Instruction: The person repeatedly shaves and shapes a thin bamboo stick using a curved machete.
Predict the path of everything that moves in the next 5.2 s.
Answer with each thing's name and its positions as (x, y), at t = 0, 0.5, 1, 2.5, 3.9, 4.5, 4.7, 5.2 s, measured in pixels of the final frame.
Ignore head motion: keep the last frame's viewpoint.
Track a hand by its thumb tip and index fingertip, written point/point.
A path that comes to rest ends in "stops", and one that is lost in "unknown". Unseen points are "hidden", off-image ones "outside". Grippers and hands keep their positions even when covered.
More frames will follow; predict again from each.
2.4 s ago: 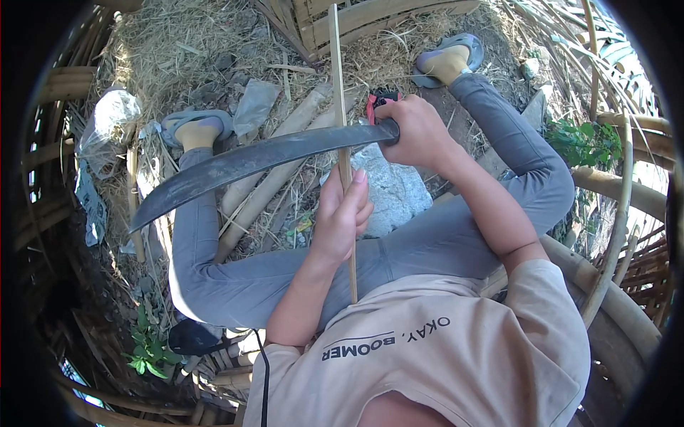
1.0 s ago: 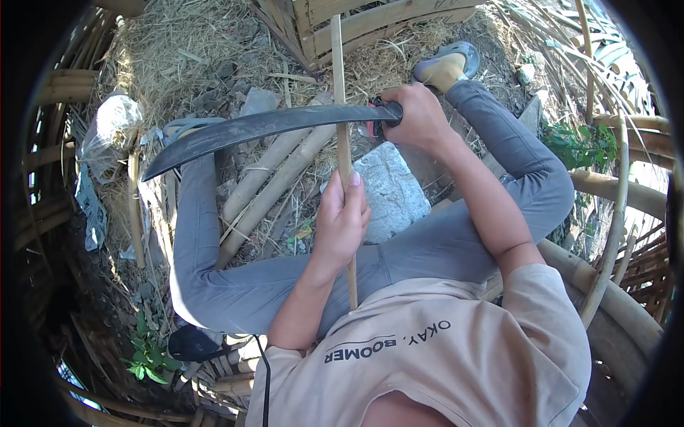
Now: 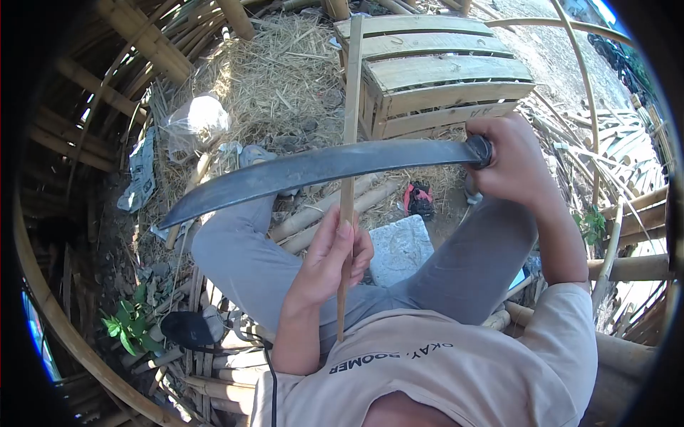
curved machete: (326, 163) (337, 187) (337, 176) (369, 131) (363, 170) (361, 169) (373, 173) (375, 176)
thin bamboo stick: (347, 184) (382, 156) (395, 189) (381, 201) (396, 201) (397, 199) (407, 202) (408, 205)
left hand: (343, 218)/(358, 225) (377, 199)/(391, 212) (399, 191)/(402, 188) (376, 197)/(389, 203) (393, 206)/(402, 213) (394, 207)/(403, 214) (404, 211)/(412, 219) (407, 214)/(414, 220)
right hand: (471, 163)/(473, 144) (454, 176)/(459, 158) (435, 187)/(438, 177) (422, 180)/(438, 179) (426, 186)/(436, 178) (424, 187)/(435, 178) (443, 194)/(453, 185) (449, 195)/(454, 187)

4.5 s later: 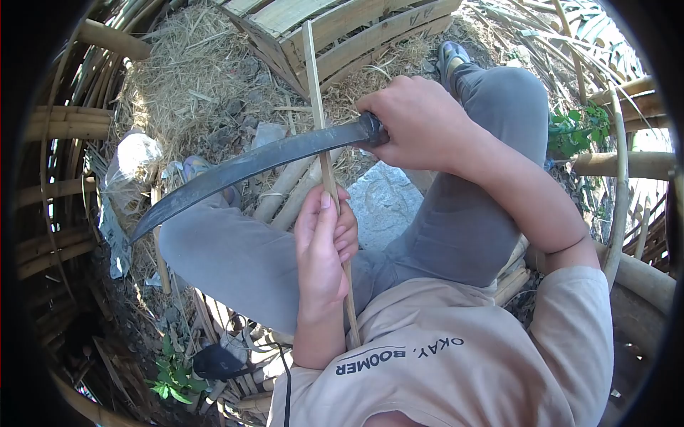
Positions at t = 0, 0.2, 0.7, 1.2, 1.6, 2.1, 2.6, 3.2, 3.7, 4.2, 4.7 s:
curved machete: (267, 157) (285, 155) (290, 157) (275, 166) (279, 171) (264, 167) (251, 181) (255, 177) (217, 85) (253, 197) (267, 55)
thin bamboo stick: (328, 179) (344, 177) (347, 181) (338, 185) (340, 183) (339, 185) (337, 185) (332, 188) (305, 192) (319, 191) (340, 187)
left hand: (327, 193)/(346, 196) (343, 193)/(361, 196) (348, 195)/(365, 196) (338, 196)/(357, 198) (340, 194)/(357, 196) (335, 195)/(354, 204) (340, 203)/(354, 210) (334, 203)/(349, 209) (299, 223)/(321, 239) (325, 202)/(344, 215) (350, 211)/(364, 221)
right hand: (366, 142)/(377, 122) (396, 141)/(406, 123) (405, 141)/(409, 125) (388, 141)/(390, 126) (379, 145)/(385, 123) (372, 150)/(377, 131) (371, 140)/(371, 121) (376, 121)/(370, 100) (356, 95)/(375, 92) (372, 148)/(370, 133) (403, 74)/(404, 55)

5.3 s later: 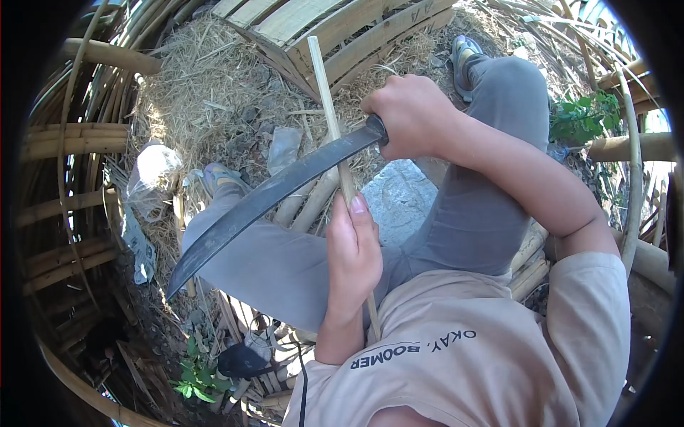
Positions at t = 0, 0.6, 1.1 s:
curved machete: (278, 187) (279, 170) (257, 193)
thin bamboo stick: (346, 184) (338, 182) (330, 194)
left hand: (357, 194)/(370, 205) (350, 200)/(361, 208) (339, 199)/(350, 209)
right hand: (392, 139)/(386, 120) (389, 106)/(385, 86) (369, 141)/(363, 124)

